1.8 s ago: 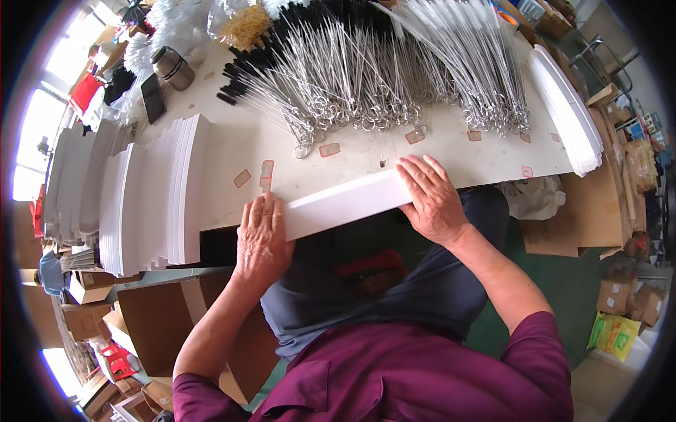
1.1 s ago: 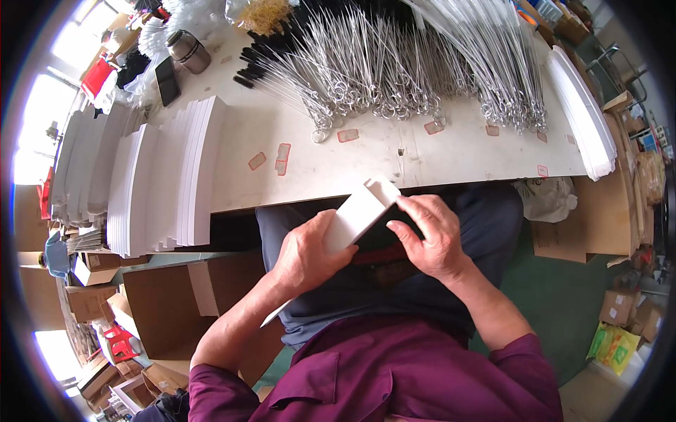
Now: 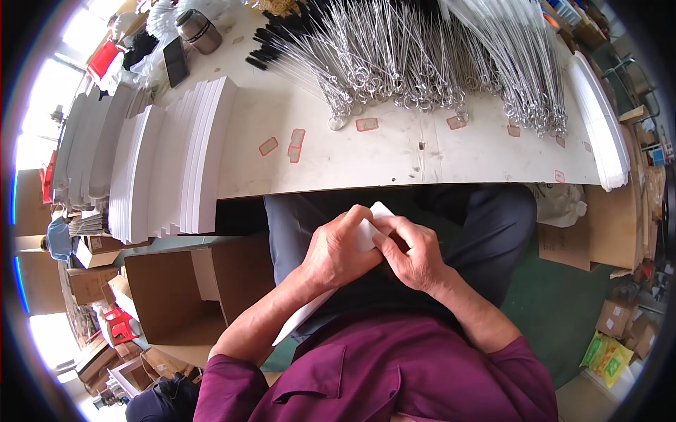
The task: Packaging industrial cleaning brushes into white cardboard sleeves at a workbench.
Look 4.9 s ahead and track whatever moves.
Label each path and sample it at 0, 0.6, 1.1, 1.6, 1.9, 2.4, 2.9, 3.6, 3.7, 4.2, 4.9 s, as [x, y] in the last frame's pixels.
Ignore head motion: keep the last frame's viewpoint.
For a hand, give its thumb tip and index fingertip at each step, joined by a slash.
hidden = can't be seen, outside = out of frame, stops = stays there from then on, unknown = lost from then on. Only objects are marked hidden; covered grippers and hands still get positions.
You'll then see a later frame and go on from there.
white cardboard sleeve: [330, 276] [330, 281] [364, 240] [323, 262] [322, 265] [364, 237] [366, 236] [244, 171] [244, 157] [247, 144] [247, 144]
left hand: [379, 246]/[371, 217] [380, 245]/[361, 204] [377, 247]/[359, 218] [371, 250]/[359, 225] [371, 251]/[359, 220] [372, 251]/[361, 219] [372, 245]/[363, 220] [264, 131]/[236, 139] [265, 111]/[239, 123] [323, 78]/[323, 70] [319, 62]/[316, 72]
right hand: [376, 237]/[378, 223] [377, 224]/[374, 225] [377, 220]/[381, 221] [383, 215]/[386, 225] [380, 222]/[383, 224] [362, 243]/[371, 208] [366, 237]/[371, 206] [405, 152]/[406, 145] [406, 151]/[407, 146] [406, 155]/[408, 155] [405, 155]/[407, 155]

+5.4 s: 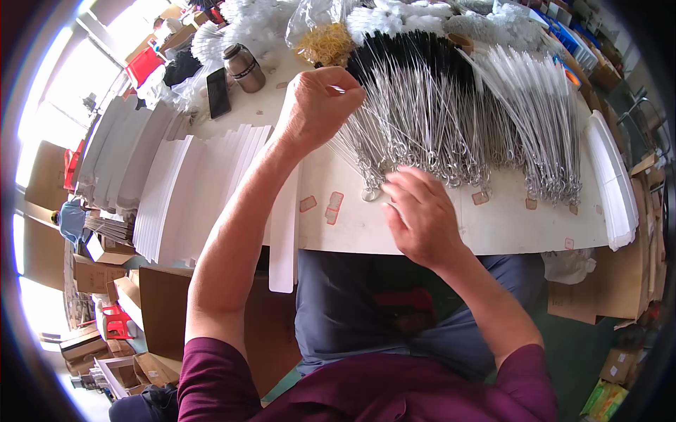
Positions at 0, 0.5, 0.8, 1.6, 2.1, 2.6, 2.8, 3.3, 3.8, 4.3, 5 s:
set of black-bristled wire brushes: [336, 93] [297, 79] [266, 70] [506, 184] [567, 202] [563, 201] [562, 203] [560, 201] [572, 162] [556, 161] [543, 142]
set of white-bristled wire brushes: hidden hidden hidden hidden hidden hidden [549, 129] [557, 125] [574, 123] [584, 99] [560, 163]
left hand: [358, 93]/[353, 98] [281, 33]/[294, 33] [227, 39]/[248, 38] [443, 289]/[447, 286] [487, 240]/[492, 234] [532, 164]/[530, 162] [551, 159]/[552, 153] [564, 147]/[561, 143] [581, 112]/[574, 110] [585, 53]/[583, 59] [543, 11]/[559, 53]
right hand: [391, 203]/[390, 185] [351, 168]/[359, 134] [349, 161]/[363, 135] [509, 181]/[484, 175] [559, 205]/[545, 201] [555, 209]/[538, 207] [553, 210]/[537, 209] [552, 210]/[536, 209] [569, 162]/[557, 160] [561, 150]/[551, 145] [544, 155]/[525, 169]

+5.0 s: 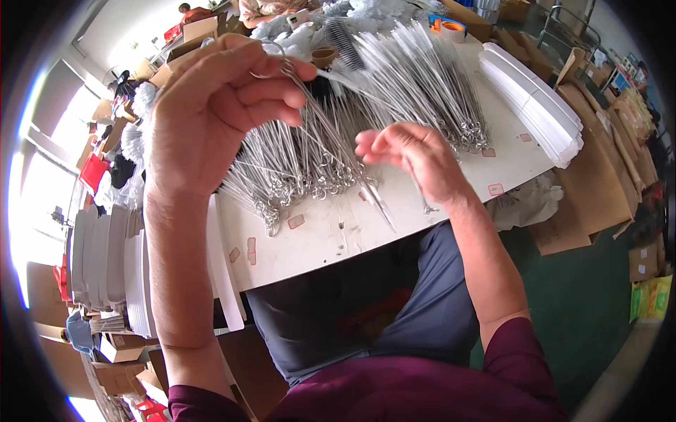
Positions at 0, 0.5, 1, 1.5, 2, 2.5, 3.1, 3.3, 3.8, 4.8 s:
white cardboard sleeve: [219, 264] [219, 264] [219, 264] [219, 264] [226, 260] [215, 254] [206, 257] [204, 259] [202, 263] [226, 268]
set of black-bristled wire brushes: [389, 114] [338, 218] [339, 245] [339, 255] [341, 262] [319, 302] [326, 307] [329, 305] [326, 295] [320, 293]
set of white-bristled wire brushes: [336, 142] [331, 231] [330, 245] [335, 253] [336, 260] [317, 303] [327, 309] [330, 307] [329, 298] [327, 297]
left hand: [230, 45]/[265, 60] [258, 155]/[266, 160] [267, 198]/[268, 199] [276, 260]/[269, 250] [235, 264]/[222, 273] [207, 255]/[233, 242] [221, 255]/[225, 237] [214, 253]/[219, 237] [219, 257]/[230, 244] [254, 265]/[273, 255]
right hand: [395, 125]/[383, 148] [353, 234]/[340, 249] [352, 258]/[341, 263] [350, 269]/[345, 271] [351, 272]/[349, 277] [333, 310]/[337, 314] [341, 313]/[347, 320] [343, 312]/[350, 318] [342, 303]/[350, 304] [309, 281]/[310, 286]

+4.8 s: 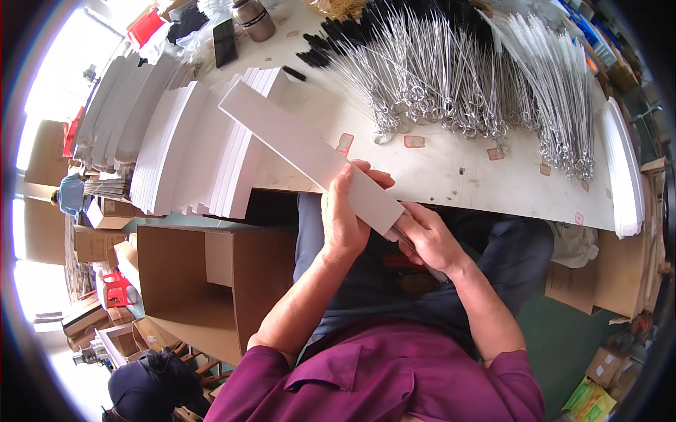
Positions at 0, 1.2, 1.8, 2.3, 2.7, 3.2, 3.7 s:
white cardboard sleeve: [314, 156] [345, 253] [372, 262] [361, 262] [362, 261] [361, 263] [358, 265]
set of black-bristled wire brushes: [399, 230] [439, 247] [427, 220] [414, 226] [418, 231] [419, 237] [417, 239]
set of white-bristled wire brushes: [405, 237] [443, 248] hidden hidden hidden hidden hidden
left hand: [344, 168]/[366, 165] [388, 282]/[403, 235] [401, 264]/[390, 232] [392, 265]/[379, 229] [392, 265]/[383, 231] [385, 267]/[382, 234] [382, 268]/[380, 237]
right hand: [397, 212]/[386, 218] [415, 265]/[421, 253] [431, 224]/[428, 201] [416, 243]/[421, 216] [429, 221]/[428, 221] [434, 216]/[433, 223] [433, 220]/[432, 226]

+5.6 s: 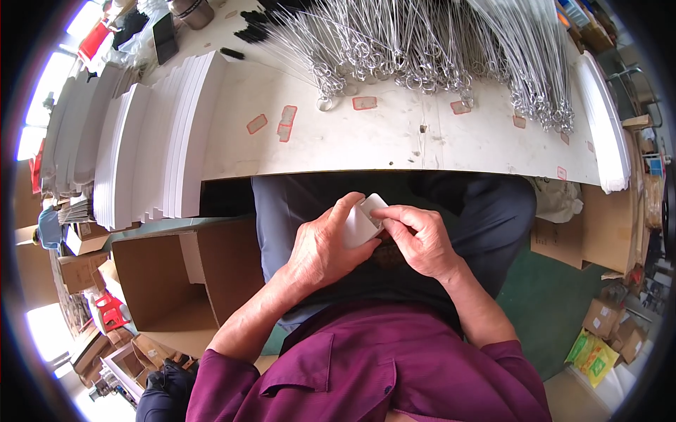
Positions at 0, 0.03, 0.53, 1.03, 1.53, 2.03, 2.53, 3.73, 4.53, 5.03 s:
white cardboard sleeve: [357, 227] [357, 227] [360, 231] [355, 231] [357, 234] [356, 235] [354, 227] [141, 147] [127, 154] [127, 154]
left hand: [374, 242]/[360, 195] [374, 242]/[360, 195] [373, 243]/[366, 208] [372, 239]/[352, 197] [367, 251]/[349, 216] [364, 249]/[348, 214] [361, 245]/[345, 207] [141, 148]/[136, 144] [269, 132]/[264, 115] [276, 125]/[271, 125]
right hand: [387, 221]/[375, 211] [386, 220]/[374, 211] [380, 222]/[377, 206] [363, 220]/[365, 215] [372, 211]/[376, 216] [374, 213]/[373, 217] [363, 227]/[365, 197] [390, 147]/[388, 143] [372, 153]/[374, 152] [364, 145]/[364, 148]

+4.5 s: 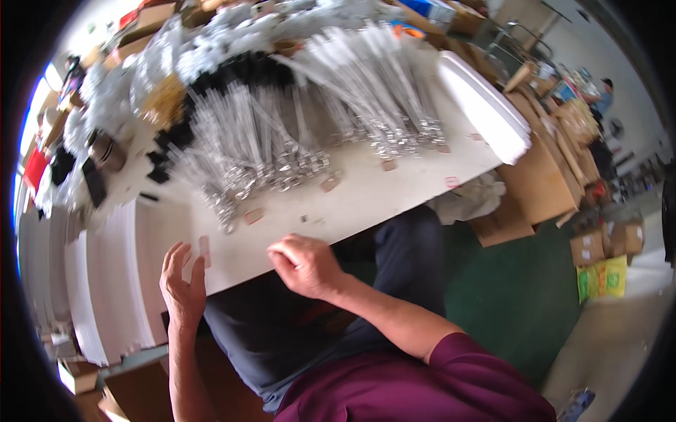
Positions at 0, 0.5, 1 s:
left hand: [196, 261]/[187, 248] [200, 252]/[196, 253] [212, 237]/[206, 245]
right hand: [275, 253]/[275, 252] [266, 250]/[268, 251] [280, 222]/[283, 226]

